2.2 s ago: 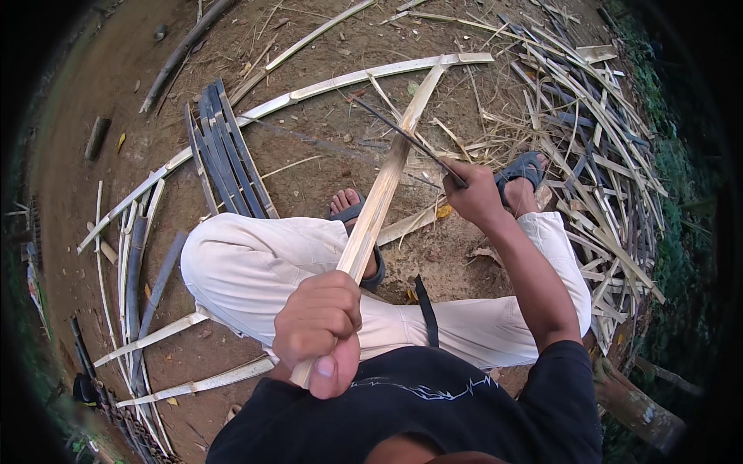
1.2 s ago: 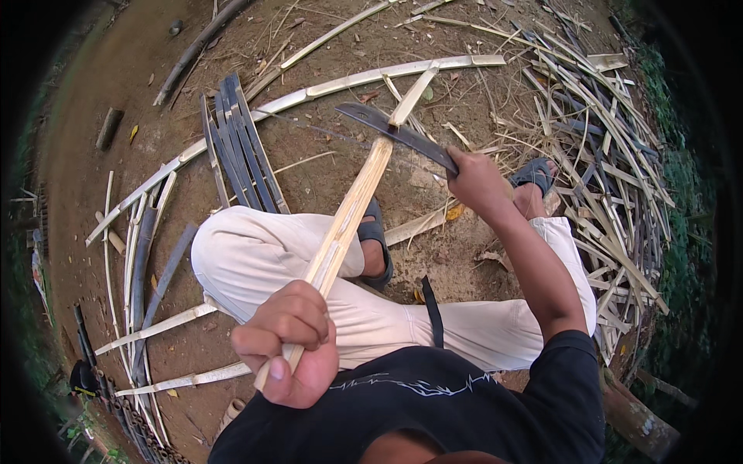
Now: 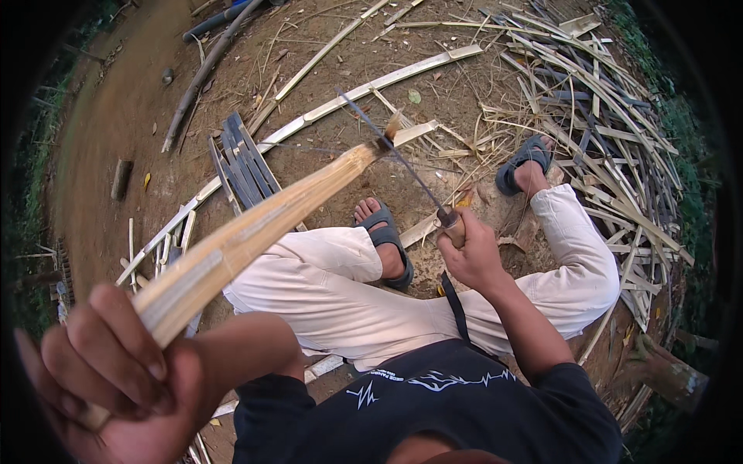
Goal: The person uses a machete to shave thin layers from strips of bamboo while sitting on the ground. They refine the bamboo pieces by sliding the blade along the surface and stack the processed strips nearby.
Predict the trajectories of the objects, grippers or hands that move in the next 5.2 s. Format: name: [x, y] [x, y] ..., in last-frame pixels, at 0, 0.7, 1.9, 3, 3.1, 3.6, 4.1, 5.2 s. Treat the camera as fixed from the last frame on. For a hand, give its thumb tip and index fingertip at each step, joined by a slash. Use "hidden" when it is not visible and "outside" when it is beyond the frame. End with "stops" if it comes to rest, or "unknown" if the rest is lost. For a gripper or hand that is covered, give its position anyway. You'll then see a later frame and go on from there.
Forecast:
machete with wooden handle: [416, 176] [383, 156] [404, 169] [445, 147] [438, 153] [440, 145] [455, 158] [457, 153]
bamboo strip with one dark side: [290, 206] [269, 140] [326, 188] [300, 180] [293, 186] [275, 179] [287, 190] [278, 185]
right hand: [441, 234]/[449, 218] [423, 214]/[431, 196] [445, 190]/[452, 183] [462, 183]/[467, 178] [459, 189]/[462, 182] [447, 190]/[454, 185] [462, 194]/[468, 187] [459, 187]/[467, 182]

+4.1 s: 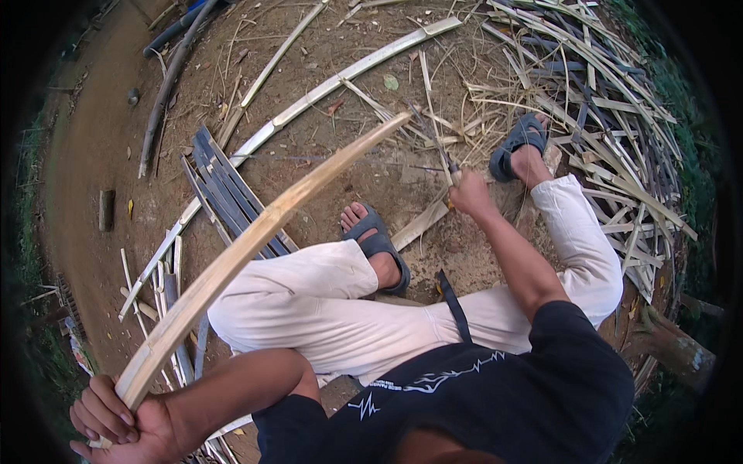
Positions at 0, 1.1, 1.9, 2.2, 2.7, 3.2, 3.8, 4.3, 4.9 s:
machete with wooden handle: [442, 148] [444, 140] [442, 142] [433, 169] [441, 201] [441, 201] [430, 180] [447, 176] [350, 249]
bamboo strip with one dark side: [258, 233] [247, 227] [238, 220] [247, 205] [232, 204] [219, 208] [194, 216] [216, 262] [324, 325]
right hand: [454, 187]/[459, 179] [449, 178]/[457, 171] [440, 176]/[448, 167] [443, 207]/[451, 195] unknown

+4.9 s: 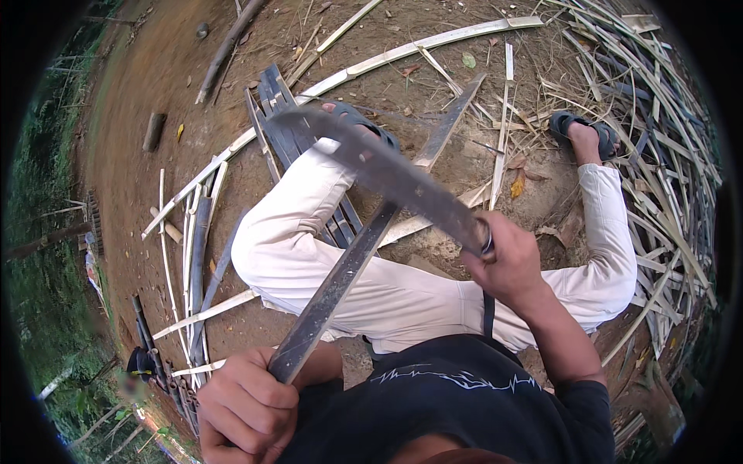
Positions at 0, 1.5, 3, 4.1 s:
machete with wooden handle: [406, 188] [415, 219] [491, 111] [454, 115]
bamboo strip with one dark side: [371, 235] [376, 231] [384, 182] [341, 165]
left hand: outside/[264, 453] outside/[265, 446] [207, 431]/[228, 409] [145, 278]/[165, 274]
right hand: [463, 261]/[468, 230] [487, 219]/[499, 207] [509, 143]/[517, 137] [483, 144]/[483, 124]

